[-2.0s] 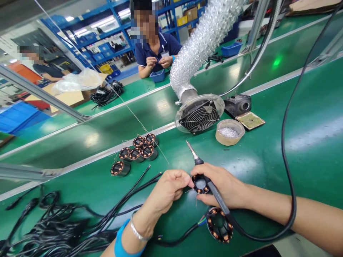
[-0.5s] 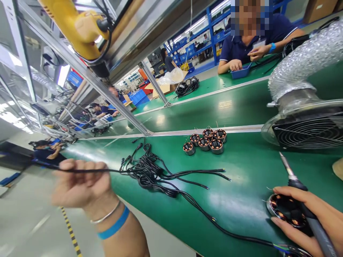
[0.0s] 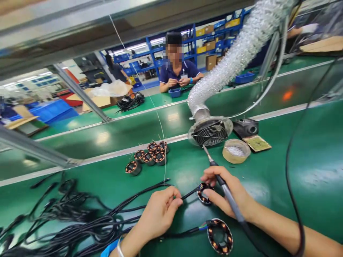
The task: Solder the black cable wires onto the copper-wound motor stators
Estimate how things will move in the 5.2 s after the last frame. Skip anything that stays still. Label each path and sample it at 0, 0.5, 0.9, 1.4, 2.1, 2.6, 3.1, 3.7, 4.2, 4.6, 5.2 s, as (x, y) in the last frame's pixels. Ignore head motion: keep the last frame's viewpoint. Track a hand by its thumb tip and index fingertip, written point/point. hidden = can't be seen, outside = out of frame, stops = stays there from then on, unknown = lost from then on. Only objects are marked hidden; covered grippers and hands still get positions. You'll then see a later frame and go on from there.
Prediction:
soldering iron: (225, 189) (216, 191) (210, 187) (206, 190) (211, 182) (213, 182) (208, 184) (238, 183) (234, 186) (225, 207) (227, 205)
black power cable: (185, 196) (191, 197) (190, 194) (186, 188) (191, 189) (189, 186) stops
left hand: (182, 197)/(180, 205) (186, 192)/(188, 201) (190, 189)/(192, 207) (184, 176)/(185, 189) (192, 184)/(187, 194) (192, 179)/(186, 187) (189, 180)/(183, 188) (187, 180)/(186, 187) stops
right hand: (207, 189)/(205, 174) (201, 195)/(195, 181) (195, 193)/(190, 180) (191, 193)/(189, 182) (198, 182)/(191, 173) (201, 182)/(194, 171) (197, 179)/(190, 178) (217, 180)/(210, 177) (213, 183)/(205, 179) (210, 197)/(199, 190) (212, 197)/(200, 189)

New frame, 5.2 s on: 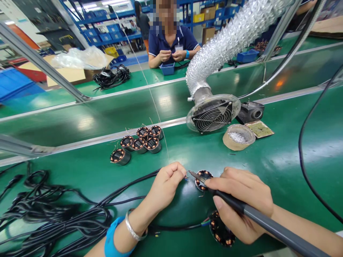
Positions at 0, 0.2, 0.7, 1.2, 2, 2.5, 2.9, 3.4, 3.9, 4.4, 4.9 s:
soldering iron: (243, 208) (240, 215) (241, 222) (242, 217) (213, 177) (212, 175) (204, 183) (201, 185) (236, 204) (232, 207) (235, 212)
copper-wound motor stator: (204, 181) (204, 181) (204, 181) (204, 181) (200, 184) (197, 182) (196, 182) (195, 181) stops
black power cable: (186, 176) (186, 177) (187, 176) (187, 176) (184, 184) (182, 186) (172, 186) (169, 186) (182, 180) stops
left hand: (185, 170)/(184, 179) (186, 171)/(184, 180) (187, 170)/(185, 180) (186, 170)/(185, 179) (182, 177)/(180, 188) (183, 177)/(179, 189) (185, 181)/(182, 190) (183, 178)/(181, 188) (182, 173)/(181, 181) stops
right hand: (220, 194)/(207, 188) (217, 199)/(205, 193) (220, 202)/(204, 194) (220, 200)/(206, 192) (196, 173)/(186, 169) (194, 175)/(184, 170) (189, 179)/(177, 171) (191, 176)/(178, 171) (215, 192)/(196, 181) (213, 194)/(198, 189) (215, 199)/(198, 192)

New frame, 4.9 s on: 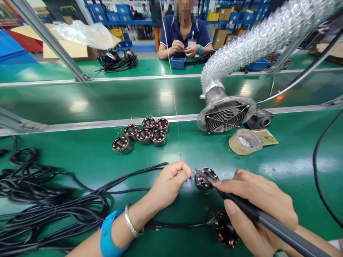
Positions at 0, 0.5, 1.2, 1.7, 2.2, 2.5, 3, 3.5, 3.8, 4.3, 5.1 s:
soldering iron: (257, 214) (257, 212) (254, 204) (218, 188) (225, 194) (225, 186) (233, 191) (276, 206) (274, 207) (272, 231) (280, 221)
copper-wound motor stator: (206, 178) (206, 178) (206, 178) (208, 180) (209, 181) (209, 182) (211, 182) (214, 180) stops
black power cable: (190, 176) (190, 176) (190, 178) (192, 183) stops
left hand: (190, 171)/(189, 179) (190, 170)/(189, 178) (189, 171)/(188, 179) (191, 173)/(189, 185) (196, 173)/(186, 185) (195, 174)/(186, 185) (197, 171)/(186, 183) (197, 173)/(186, 185) stops
right hand: (230, 199)/(217, 190) (232, 197)/(218, 188) (229, 186)/(219, 172) (200, 176)/(192, 174) (206, 178)/(195, 177) (205, 183)/(200, 170) (214, 180)/(205, 175) (245, 194)/(235, 189) (242, 197)/(232, 191) (245, 214)/(230, 207) (244, 201)/(239, 184)

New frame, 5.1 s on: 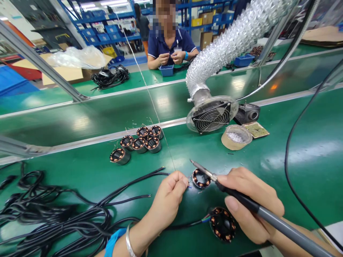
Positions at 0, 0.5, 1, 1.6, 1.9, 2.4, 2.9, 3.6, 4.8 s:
soldering iron: (257, 208) (213, 200) (218, 203) (218, 185) (231, 191) (262, 200) (260, 229) (273, 229) (268, 242)
left hand: (188, 175)/(183, 188) (188, 182)/(188, 199) (191, 180)/(188, 195) (194, 177)/(185, 188) (195, 179)/(187, 191) (194, 179)/(185, 192) (191, 181)/(185, 194) stops
right hand: (230, 195)/(219, 179) (198, 187)/(187, 189) (201, 188)/(191, 188) (202, 179)/(195, 171) (212, 181)/(203, 171) (236, 198)/(224, 192) (234, 216)/(217, 210) (242, 214)/(225, 207) (239, 218)/(221, 210)

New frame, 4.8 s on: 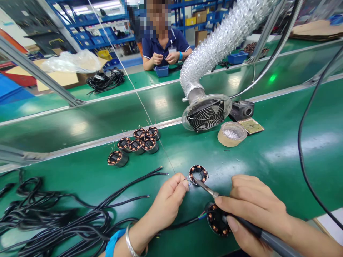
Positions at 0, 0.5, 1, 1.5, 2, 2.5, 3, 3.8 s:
soldering iron: (259, 233) (252, 233) (259, 229) (269, 218) (261, 162) (208, 188) (215, 188) (214, 182)
copper-wound motor stator: (198, 176) (198, 176) (198, 176) (198, 176) (198, 176) (196, 181) (199, 181) (203, 182)
black power cable: (188, 183) (189, 184) (188, 184) (189, 183) (188, 182) (187, 182) (181, 184) (176, 185)
left hand: (187, 179)/(182, 192) (188, 179)/(183, 192) (188, 179)/(182, 192) (187, 179)/(182, 192) (187, 180)/(182, 192) (186, 176)/(183, 189) (196, 186)/(193, 190) (191, 181)/(192, 189)
right hand: (234, 213)/(215, 206) (229, 216)/(211, 212) (232, 211)/(216, 206) (242, 200)/(227, 191) (248, 152)/(244, 142) (198, 182)/(188, 181) (203, 181)/(195, 183) (200, 184)/(192, 177)

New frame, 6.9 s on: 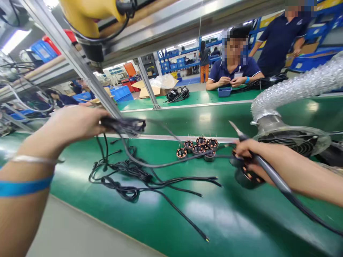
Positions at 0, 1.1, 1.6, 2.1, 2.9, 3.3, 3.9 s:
soldering iron: (263, 164) (229, 136) (309, 211) (293, 222) (284, 225) (284, 226) (287, 226)
copper-wound motor stator: (240, 161) (224, 117) (252, 121) stops
copper-wound motor stator: (249, 176) (221, 120) (244, 124) stops
copper-wound motor stator: (182, 153) (182, 154) (184, 164) (253, 200) (264, 218) (265, 218) (268, 219)
copper-wound motor stator: (188, 146) (188, 146) (187, 151) (245, 179) stops
black power cable: (123, 127) (180, 118) stops
black power cable: (126, 131) (180, 121) stops
left hand: (111, 129)/(108, 121) (180, 150)/(187, 147) (184, 160)/(186, 159) (239, 186)/(237, 181) (248, 211)/(234, 210) (255, 197)/(241, 200) (256, 220)/(235, 220)
right hand: (241, 153)/(232, 147) (228, 129)/(225, 126) (289, 202)/(285, 204) (267, 221)/(273, 202) (270, 233)/(265, 209) (274, 234)/(266, 212) (277, 234)/(269, 212)

